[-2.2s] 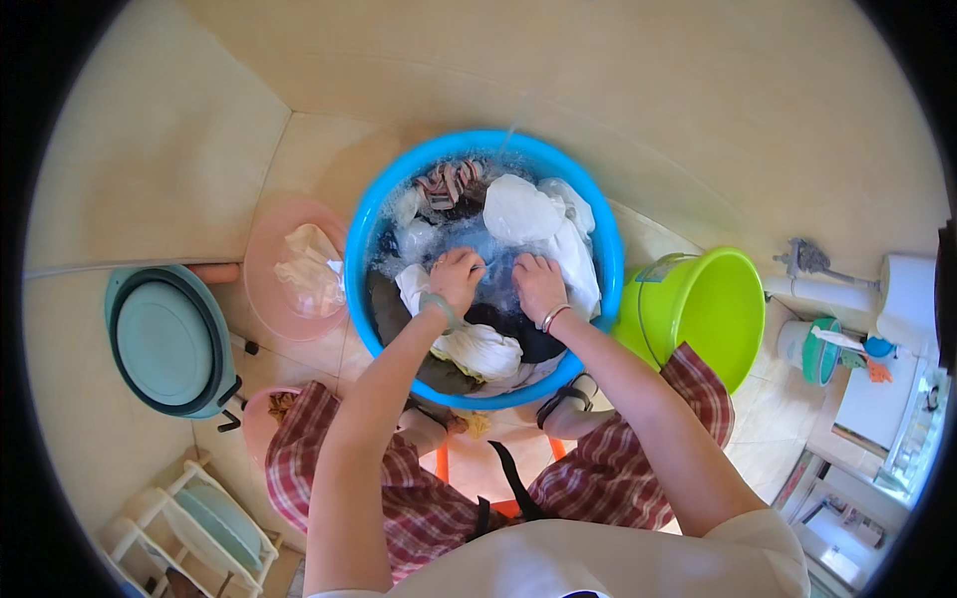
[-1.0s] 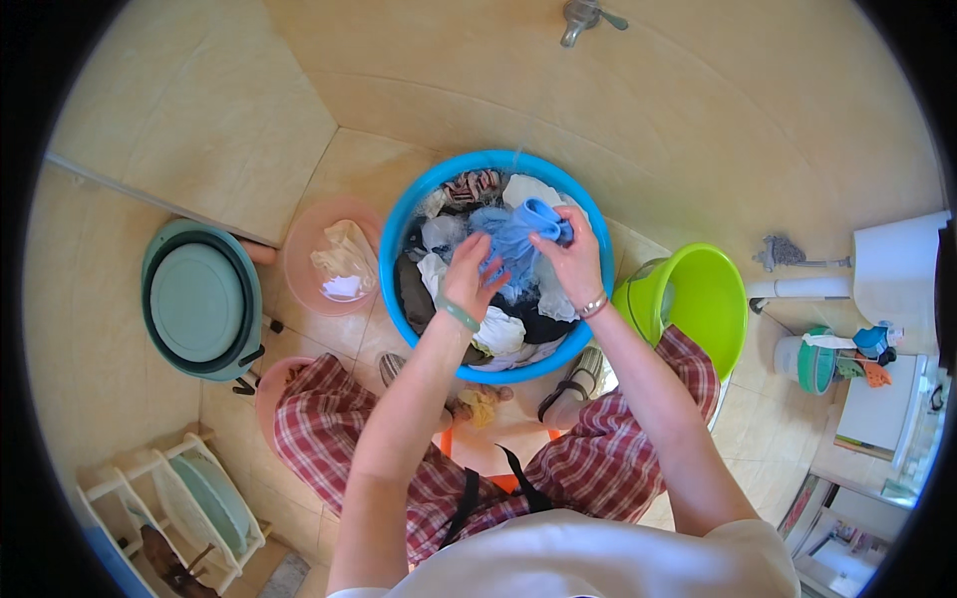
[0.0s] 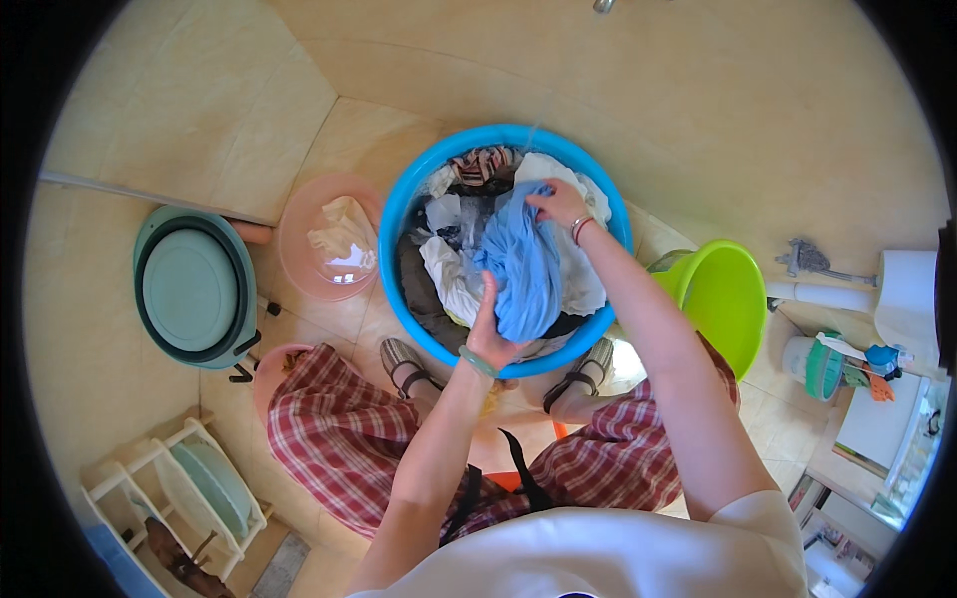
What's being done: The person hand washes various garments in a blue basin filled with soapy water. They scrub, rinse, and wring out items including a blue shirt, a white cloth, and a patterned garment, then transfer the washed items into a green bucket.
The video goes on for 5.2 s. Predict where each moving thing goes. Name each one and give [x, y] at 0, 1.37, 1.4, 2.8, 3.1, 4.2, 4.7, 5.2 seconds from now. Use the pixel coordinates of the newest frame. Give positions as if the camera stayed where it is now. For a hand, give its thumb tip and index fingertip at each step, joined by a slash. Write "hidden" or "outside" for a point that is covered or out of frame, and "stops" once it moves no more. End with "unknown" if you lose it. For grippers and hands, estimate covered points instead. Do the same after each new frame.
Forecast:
light blue shirt: [522, 266] [543, 249] [542, 249] [533, 299] [523, 316] [534, 308] [539, 326] [539, 328]
left hand: [485, 274]/[527, 274] [567, 291]/[567, 278] [574, 293]/[568, 276] [529, 265]/[567, 284] [519, 288]/[552, 301] [542, 267]/[545, 274] [516, 268]/[567, 280] [560, 273]/[572, 302]
right hand: [525, 200]/[536, 184] [531, 223]/[509, 241] [529, 224]/[510, 242] [581, 201]/[535, 205] [536, 213]/[523, 198] [521, 231]/[516, 181] [607, 224]/[548, 201] [539, 206]/[516, 201]

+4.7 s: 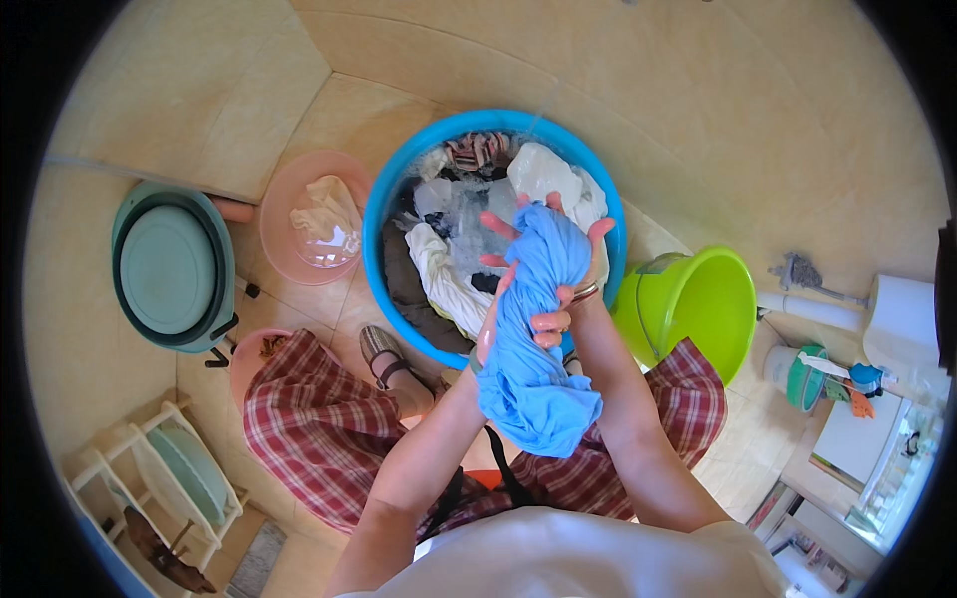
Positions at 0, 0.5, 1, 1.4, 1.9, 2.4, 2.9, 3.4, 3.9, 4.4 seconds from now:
light blue shirt: [535, 326] [536, 329] [532, 305] [529, 299] [519, 295] [532, 302] [684, 278] [712, 311] [683, 314] [689, 321]
white and yellow garment: [444, 280] [444, 280] [444, 280] [444, 280] [444, 280] [444, 280] [444, 280] [444, 280] [444, 280] [477, 292]
left hand: [515, 262]/[568, 279] [563, 273]/[572, 303] [572, 284]/[555, 283] [563, 279]/[538, 271] [549, 268]/[531, 262] [524, 240]/[484, 214] [705, 247]/[656, 195] [723, 296]/[708, 273] [544, 269]/[547, 260] [480, 282]/[470, 274]
right hand: [613, 223]/[555, 194] [546, 199]/[521, 192] [522, 204]/[517, 222] [524, 194]/[519, 218] [536, 187]/[520, 193] [561, 304]/[541, 256] [679, 321]/[699, 292] [723, 336]/[738, 331] [703, 324]/[708, 318] [544, 323]/[538, 261]

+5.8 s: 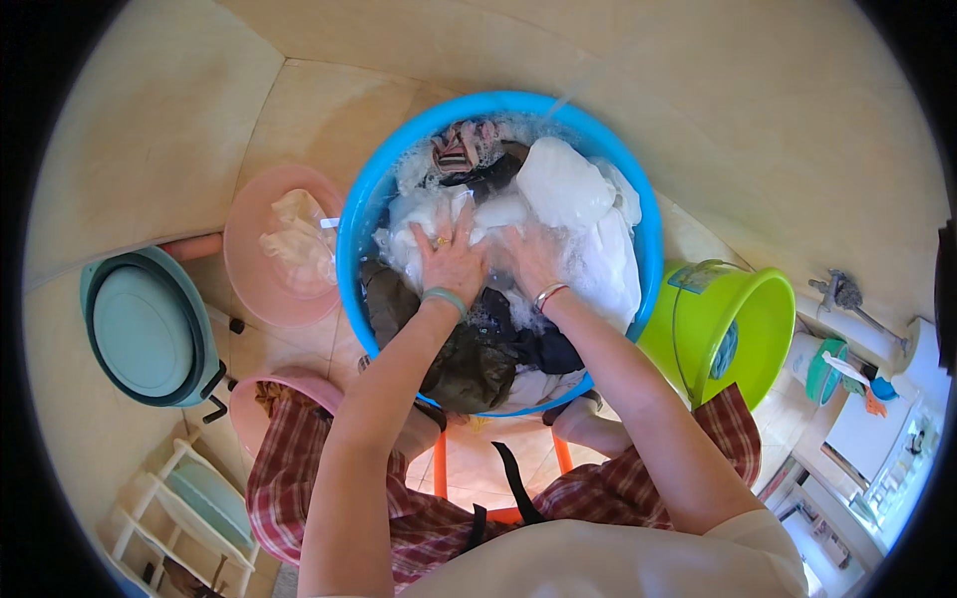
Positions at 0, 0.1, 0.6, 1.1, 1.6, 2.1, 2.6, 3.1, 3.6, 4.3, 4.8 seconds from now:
white and yellow garment: [461, 220] [458, 230] [494, 244] [479, 272] [484, 240] [490, 231] [494, 264] [487, 251] [472, 230] [492, 260] [493, 255]
left hand: [485, 260]/[487, 239] [470, 258]/[475, 236] [434, 222]/[475, 208] [437, 213]/[476, 215] [445, 232]/[459, 219] [461, 209]/[496, 210] [460, 201]/[486, 211] [466, 230]/[471, 223] [485, 234]/[484, 231] [456, 213]/[483, 219] [579, 309]/[561, 263]
right hand: [502, 249]/[505, 227] [496, 249]/[502, 232] [504, 301]/[480, 293] [414, 334]/[431, 327] [521, 227]/[532, 217] [496, 253]/[498, 238] [422, 340]/[433, 327] [517, 224]/[525, 221] [506, 236]/[514, 231] [425, 326]/[447, 324] [523, 232]/[535, 208]

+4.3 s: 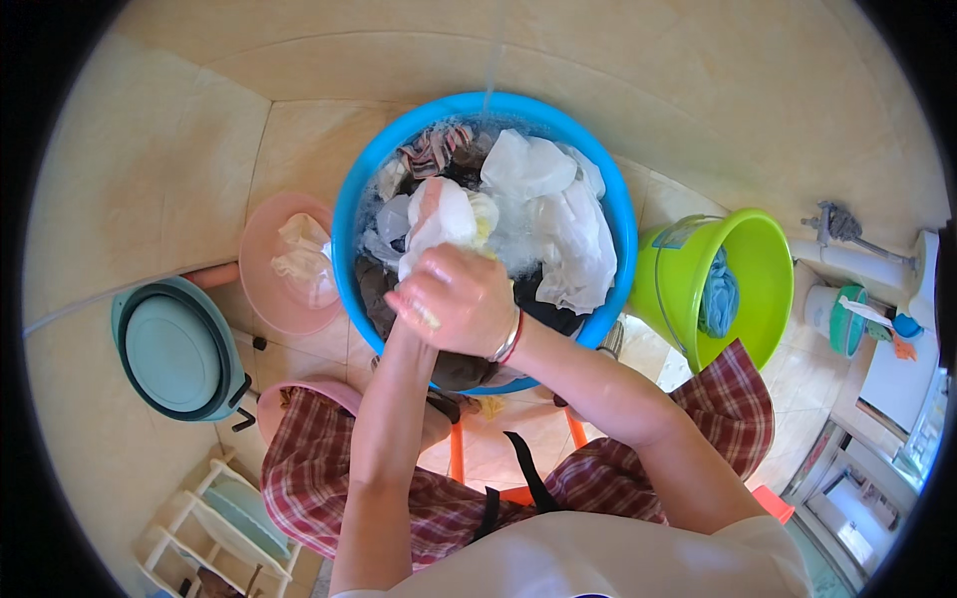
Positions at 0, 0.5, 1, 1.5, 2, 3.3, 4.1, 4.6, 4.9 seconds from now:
white and yellow garment: [446, 233] [466, 236] [459, 244] [473, 276] [472, 240] [489, 266] [528, 290] [504, 249] [491, 244]
left hand: [430, 206]/[455, 208] [565, 282]/[544, 241] [465, 267]/[461, 260] [412, 231]/[445, 249] [438, 218]/[466, 219] [455, 218]/[473, 220] outside [449, 210]/[428, 190] [465, 242]/[453, 212]
right hand: [402, 299]/[418, 294] [497, 216]/[511, 194] [490, 215]/[477, 203] [411, 351]/[407, 333] [515, 194]/[525, 207] [489, 224]/[497, 230] outside [505, 201]/[503, 166] [491, 235]/[482, 213]

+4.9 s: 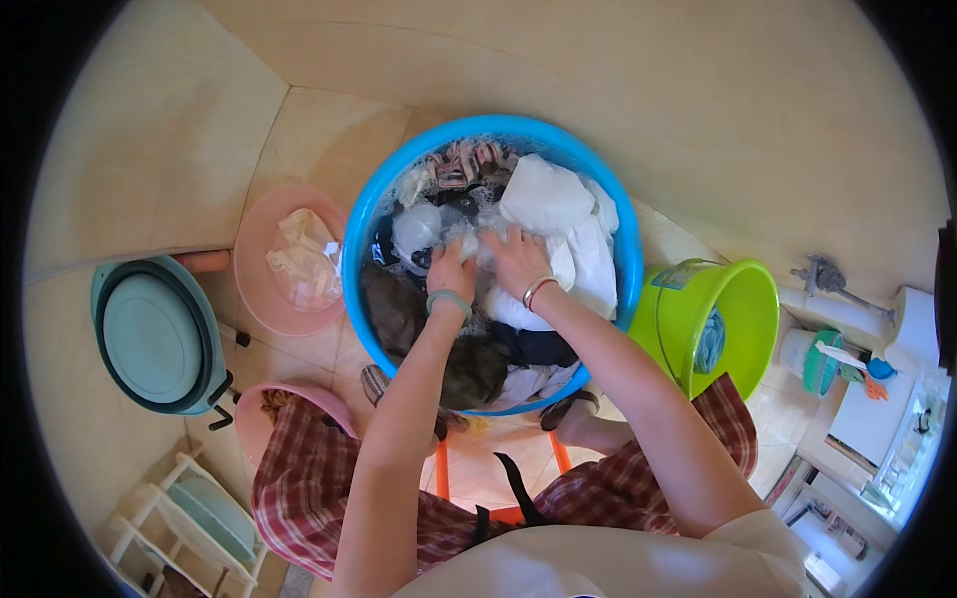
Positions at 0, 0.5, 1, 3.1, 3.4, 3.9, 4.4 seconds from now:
white and yellow garment: [495, 266] [487, 266] [514, 282] [484, 236] [473, 233] [469, 239] [524, 323]
left hand: [467, 261]/[457, 229] [437, 232]/[464, 230] [447, 233]/[466, 246] [454, 256]/[457, 216] [462, 261]/[489, 220] [479, 273]/[474, 253] [529, 319]/[592, 288]
right hand: [494, 256]/[487, 233] [477, 301]/[465, 282] [436, 291]/[456, 285] [497, 268]/[531, 238] [486, 268]/[510, 245] [520, 252]/[516, 224] [644, 284]/[664, 179]

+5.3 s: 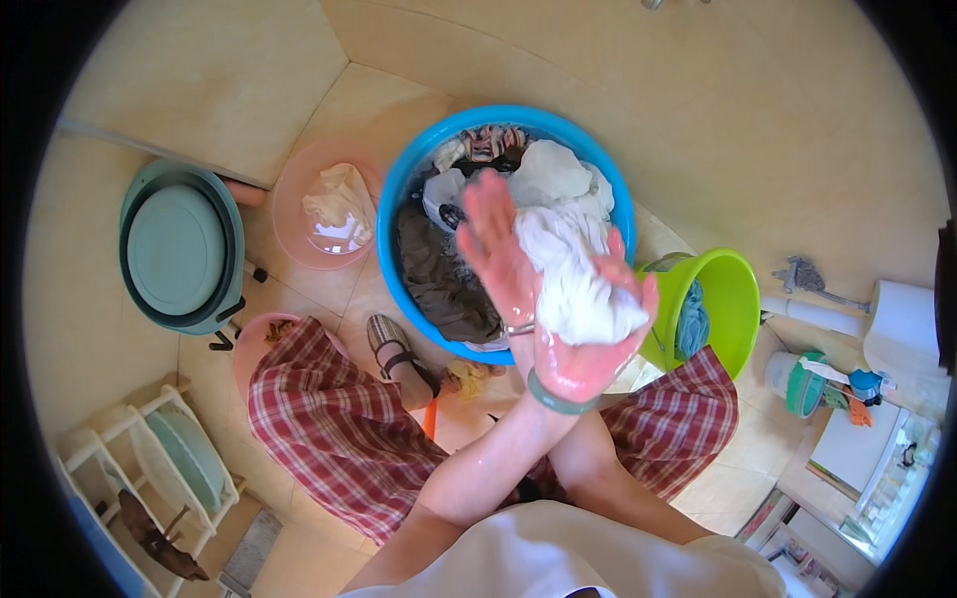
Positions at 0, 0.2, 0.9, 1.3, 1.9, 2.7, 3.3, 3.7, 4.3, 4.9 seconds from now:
white and yellow garment: [577, 274] [581, 278] [580, 237] [560, 240] [548, 301] [542, 296] [547, 306] [547, 302] [507, 312] [536, 309]
left hand: [549, 263]/[612, 235] [537, 272]/[617, 256] [609, 287]/[605, 283] [582, 280]/[579, 264] [558, 230]/[600, 234] [558, 240]/[568, 267] [566, 274]/[575, 298] [576, 293]/[570, 303] [551, 240]/[555, 243] [567, 248]/[601, 272]
right hand: [543, 312]/[508, 300] [590, 316]/[562, 301] [558, 207]/[553, 226] [544, 233]/[557, 229] [594, 253]/[548, 248] [576, 214]/[557, 205] [563, 227]/[544, 230] [537, 240]/[551, 229] [542, 275]/[547, 258] [618, 220]/[591, 199]

